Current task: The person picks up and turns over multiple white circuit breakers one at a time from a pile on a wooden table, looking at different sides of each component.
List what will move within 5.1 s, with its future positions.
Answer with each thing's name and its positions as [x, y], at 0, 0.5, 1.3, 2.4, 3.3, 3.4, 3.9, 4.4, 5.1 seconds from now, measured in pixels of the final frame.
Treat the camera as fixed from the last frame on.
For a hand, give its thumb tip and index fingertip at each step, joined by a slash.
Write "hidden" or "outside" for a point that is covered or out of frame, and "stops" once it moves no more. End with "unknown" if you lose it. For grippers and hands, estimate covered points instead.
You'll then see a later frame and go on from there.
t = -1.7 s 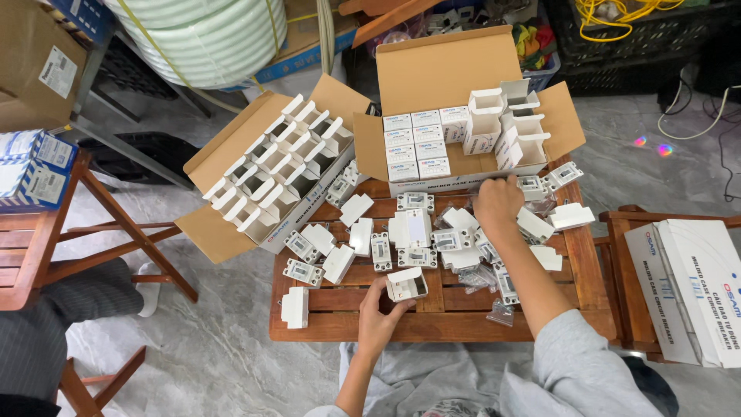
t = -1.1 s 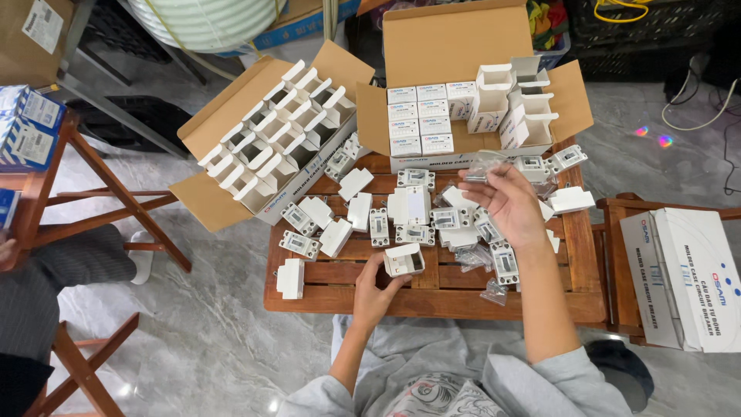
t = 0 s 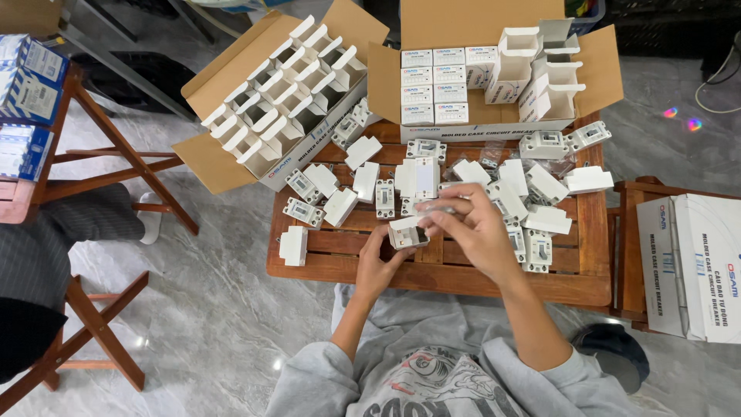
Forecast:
small white product box: [408, 233] [409, 232] [409, 231] [413, 234] [486, 71] [493, 56] [486, 72] stops
left hand: [410, 248]/[397, 229] [414, 250]/[400, 228] [410, 248]/[405, 233] [410, 249]/[411, 242] [486, 91]/[480, 55] [489, 79]/[488, 42] [480, 86]/[484, 54] [498, 95]/[504, 70] [407, 258]/[410, 247]
right hand: [436, 217]/[432, 197] [420, 233]/[423, 240] [427, 252]/[433, 227] [421, 248]/[414, 239] [498, 141]/[504, 116] [501, 144]/[504, 117] [500, 146]/[504, 117] [502, 148]/[504, 119] [576, 141]/[610, 122]

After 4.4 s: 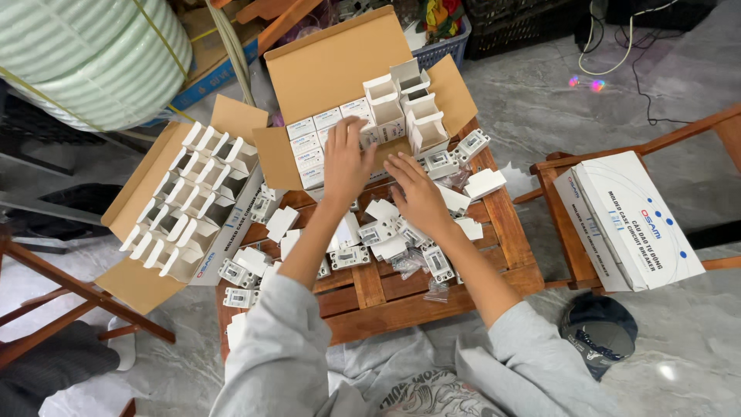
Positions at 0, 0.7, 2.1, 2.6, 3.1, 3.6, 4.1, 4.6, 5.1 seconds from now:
white circuit breaker: [470, 146] [470, 148] [355, 266] [359, 272] [359, 230] [359, 230] [356, 239] [352, 234] [354, 233]
left hand: [372, 145]/[367, 125] [343, 315]/[343, 303] [338, 258]/[359, 258] [347, 268]/[362, 262] [346, 234]/[357, 221] [342, 231]/[358, 215] [351, 248]/[355, 220] [341, 247]/[354, 223] [342, 241]/[356, 219]
right hand: [393, 188]/[383, 164] [456, 159]/[480, 133] [353, 283]/[358, 254] [355, 291]/[355, 261] [359, 255]/[351, 228] [364, 252]/[363, 225] [366, 255]/[358, 231] [356, 256]/[356, 232] [351, 256]/[351, 233]

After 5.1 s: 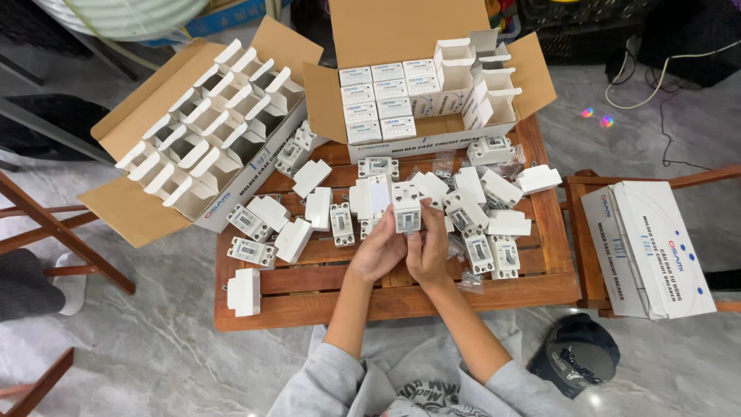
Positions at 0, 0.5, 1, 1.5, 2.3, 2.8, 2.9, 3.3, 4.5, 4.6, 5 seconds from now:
white circuit breaker: [406, 207] [408, 208] [408, 218] [411, 221] [403, 214] [403, 212] [406, 215] [416, 230] [428, 229] stops
left hand: [393, 214]/[410, 193] [393, 214]/[410, 196] [395, 218]/[409, 199] [395, 219]/[411, 196] [391, 216]/[413, 195] [392, 216]/[409, 197] [395, 220]/[409, 200] [403, 229]/[418, 207] [410, 229]/[428, 203] stops
right hand: [413, 229]/[415, 205] [415, 232]/[416, 207] [418, 229]/[415, 206] [419, 231]/[416, 208] [417, 229]/[420, 207] [406, 235]/[418, 207] [411, 239]/[422, 208] [407, 251]/[432, 208] [413, 261]/[423, 214] stops

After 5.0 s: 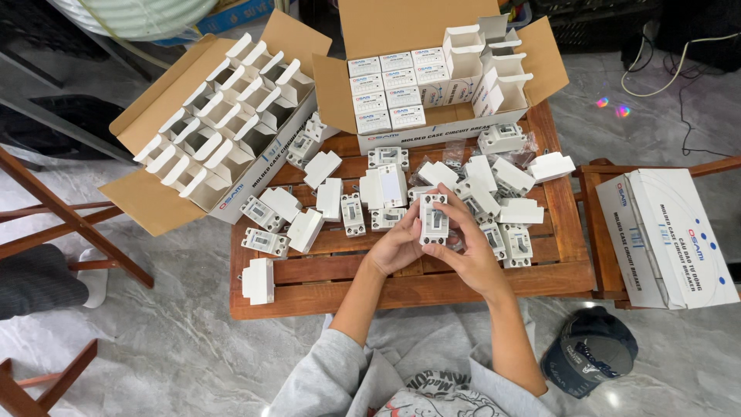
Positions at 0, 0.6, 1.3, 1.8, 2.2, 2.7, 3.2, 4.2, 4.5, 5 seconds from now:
right hand: [423, 251]/[430, 206] [418, 248]/[430, 211] [424, 251]/[439, 202] [432, 245]/[448, 198] [439, 236]/[456, 196] [434, 249]/[455, 211] [429, 249]/[454, 215] [434, 244]/[458, 210] [436, 243]/[456, 207] [442, 243]/[462, 203]

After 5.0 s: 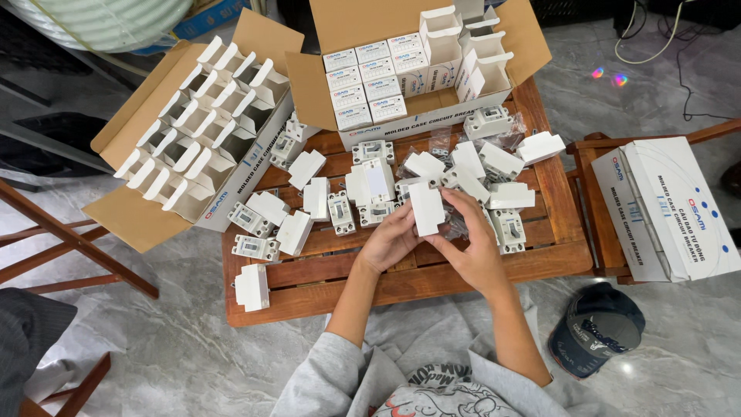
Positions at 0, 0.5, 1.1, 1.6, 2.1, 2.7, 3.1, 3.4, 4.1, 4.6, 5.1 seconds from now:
white circuit breaker: [426, 208] [428, 213] [428, 222] [430, 224] [425, 217] [433, 213] [440, 209] stops
right hand: [428, 236]/[444, 194] [426, 241]/[445, 192] [426, 254]/[440, 203] [424, 255]/[443, 195] [423, 249]/[442, 188] [427, 239]/[439, 199] [432, 235]/[459, 184] [429, 242]/[456, 185] [436, 238]/[452, 191] stops

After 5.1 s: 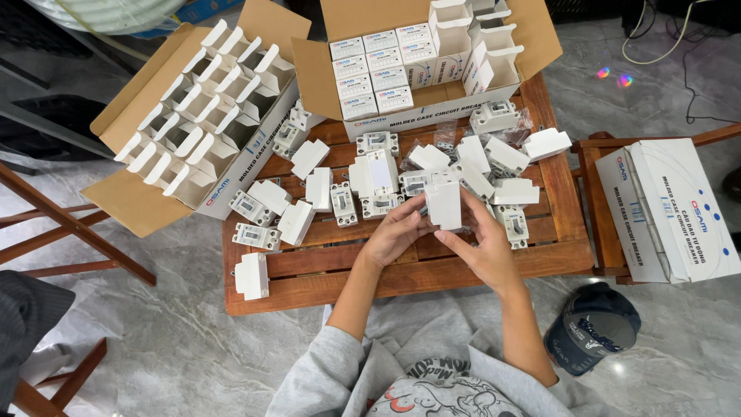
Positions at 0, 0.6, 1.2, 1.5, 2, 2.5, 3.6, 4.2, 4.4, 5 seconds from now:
white circuit breaker: [443, 203] [449, 214] [457, 222] [468, 223] [462, 216] [451, 214] [445, 221] [440, 218] [442, 214] [440, 208]
left hand: [418, 214]/[434, 191] [434, 231]/[440, 201] [433, 228]/[443, 194] [422, 214]/[441, 195] [412, 207]/[441, 195] [423, 207]/[444, 195] [428, 212]/[445, 201] [428, 212]/[443, 191] [431, 219]/[440, 190] [426, 215]/[436, 194]
right hand: [436, 235]/[454, 185] [447, 232]/[452, 191] [443, 232]/[462, 205] [441, 238]/[456, 207] [456, 240]/[477, 200] [456, 232]/[491, 188] [439, 238]/[451, 205] [436, 241]/[439, 210] [446, 238]/[445, 223] [443, 229]/[467, 194]

